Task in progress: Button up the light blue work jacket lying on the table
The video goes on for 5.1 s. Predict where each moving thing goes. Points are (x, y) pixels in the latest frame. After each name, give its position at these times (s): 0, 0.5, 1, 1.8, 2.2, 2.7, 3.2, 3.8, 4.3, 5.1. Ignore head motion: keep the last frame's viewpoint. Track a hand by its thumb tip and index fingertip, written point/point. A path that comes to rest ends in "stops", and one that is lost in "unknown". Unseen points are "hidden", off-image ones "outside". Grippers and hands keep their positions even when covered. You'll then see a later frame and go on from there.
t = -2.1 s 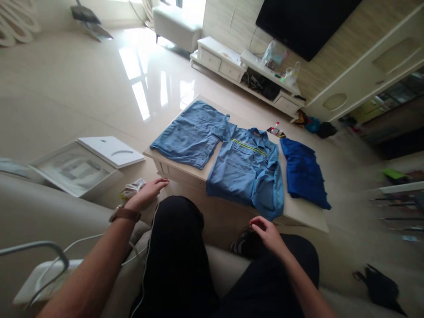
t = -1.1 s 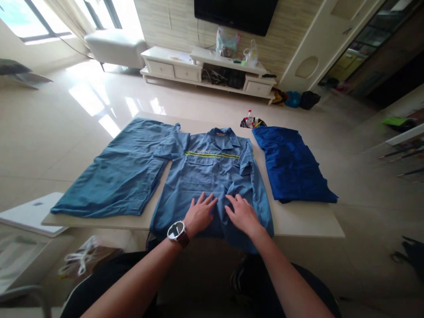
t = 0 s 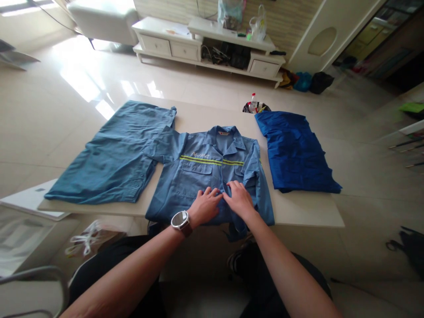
light blue work jacket with yellow stripes: (212, 178) (212, 181) (214, 183) (215, 190) (214, 191) (213, 191) (213, 192) (215, 193) (215, 194) (216, 185)
left hand: (217, 208)/(224, 198) (216, 200)/(222, 184) (219, 201)/(222, 192) (220, 211)/(227, 205) (221, 197)/(223, 181) (222, 190)/(224, 189) (222, 191)/(225, 194) (226, 193)/(230, 196) (218, 206)/(215, 184) (217, 188)/(212, 168)
right hand: (225, 192)/(225, 187) (232, 192)/(231, 194) (242, 195)/(233, 180) (230, 186)/(229, 184) (230, 183)/(229, 184) (228, 186)/(227, 188) (233, 185)/(230, 187) (232, 182)/(233, 185) (242, 176)/(242, 179) (232, 181)/(234, 170)

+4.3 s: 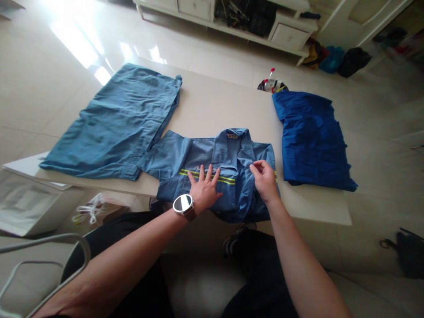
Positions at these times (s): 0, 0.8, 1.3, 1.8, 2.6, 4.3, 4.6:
light blue work jacket with yellow stripes: (220, 179) (221, 170) (222, 154) (223, 144) (221, 163) (224, 160) (224, 160)
left hand: (222, 192)/(220, 169) (222, 174)/(218, 151) (224, 134)/(220, 118) (210, 173)/(207, 152) (163, 189)/(153, 181) unknown
right hand: (252, 164)/(252, 167) (239, 168)/(242, 156) (240, 130)/(243, 122) (248, 168)/(247, 155) (272, 209)/(280, 199) (228, 228)/(219, 210) (226, 227)/(219, 207)

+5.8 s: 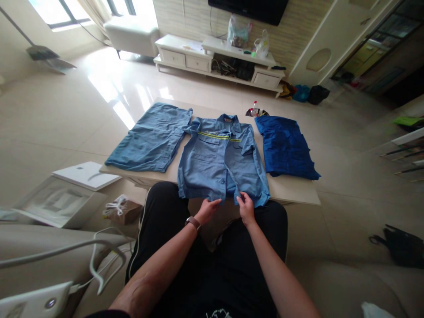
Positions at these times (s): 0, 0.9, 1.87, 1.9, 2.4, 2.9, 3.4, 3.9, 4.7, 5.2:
right hand: (237, 196)/(235, 194) (231, 199)/(231, 194) (225, 200)/(224, 201) (226, 200)/(224, 201) (226, 200)/(224, 201) (227, 201)/(226, 202) (228, 200)/(226, 202) (226, 202)/(224, 204) (226, 200)/(225, 202) (224, 199)/(222, 200)

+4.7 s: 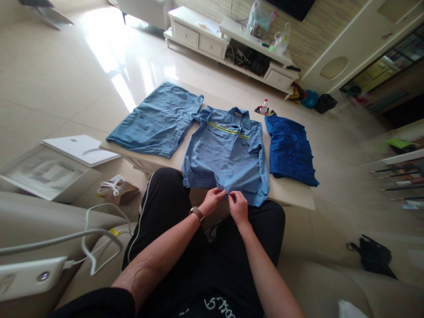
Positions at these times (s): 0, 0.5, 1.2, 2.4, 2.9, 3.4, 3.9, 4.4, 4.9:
left hand: (227, 191)/(224, 194) (227, 191)/(225, 191) (230, 195)/(225, 192) (215, 192)/(221, 181) (221, 185)/(224, 182) (227, 180)/(229, 179) (225, 182)/(229, 178) (223, 182)/(229, 176) (227, 181)/(229, 174)
right hand: (230, 195)/(228, 197) (229, 193)/(226, 195) (229, 190)/(232, 193) (226, 180)/(230, 180) (238, 181)/(238, 180) (239, 180)/(241, 179) (232, 177)/(232, 176) (230, 182)/(227, 181) (229, 182)/(227, 182)

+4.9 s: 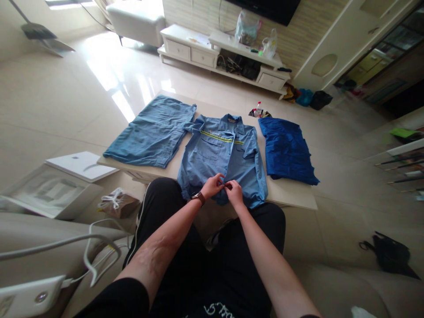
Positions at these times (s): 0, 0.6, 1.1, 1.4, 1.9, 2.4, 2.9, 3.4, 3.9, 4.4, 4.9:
left hand: (223, 187)/(225, 179) (221, 187)/(225, 180) (223, 186)/(225, 186) (223, 186)/(226, 186) (223, 186)/(226, 185) (222, 186)/(224, 185) (222, 187)/(224, 183) (221, 186)/(221, 173) (219, 191)/(221, 174) (218, 183)/(221, 171) (224, 172)/(226, 171)
right hand: (226, 187)/(224, 187) (226, 187)/(225, 187) (226, 186)/(225, 187) (227, 187)/(225, 187) (225, 186)/(225, 186) (223, 182)/(225, 181) (226, 187)/(225, 186) (224, 188)/(225, 188) (223, 188)/(226, 189) (223, 171)/(229, 172) (233, 169)/(233, 167)

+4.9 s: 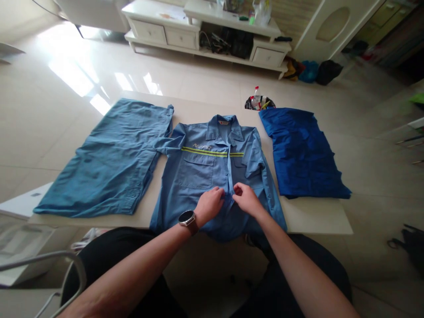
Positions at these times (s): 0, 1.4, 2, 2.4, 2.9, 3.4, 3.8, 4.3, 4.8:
left hand: (221, 200)/(224, 198) (229, 197)/(229, 199) (228, 193)/(226, 193) (228, 191)/(225, 195) (228, 195)/(226, 193) (226, 202)/(227, 194) (222, 205)/(228, 193) (221, 205)/(227, 194) (223, 202)/(226, 201)
right hand: (234, 196)/(233, 193) (231, 198)/(230, 198) (231, 193)/(230, 195) (231, 193)/(229, 197) (231, 191)/(231, 194) (231, 193)/(232, 192) (231, 190)/(227, 179) (231, 191)/(227, 180) (231, 189)/(228, 185)

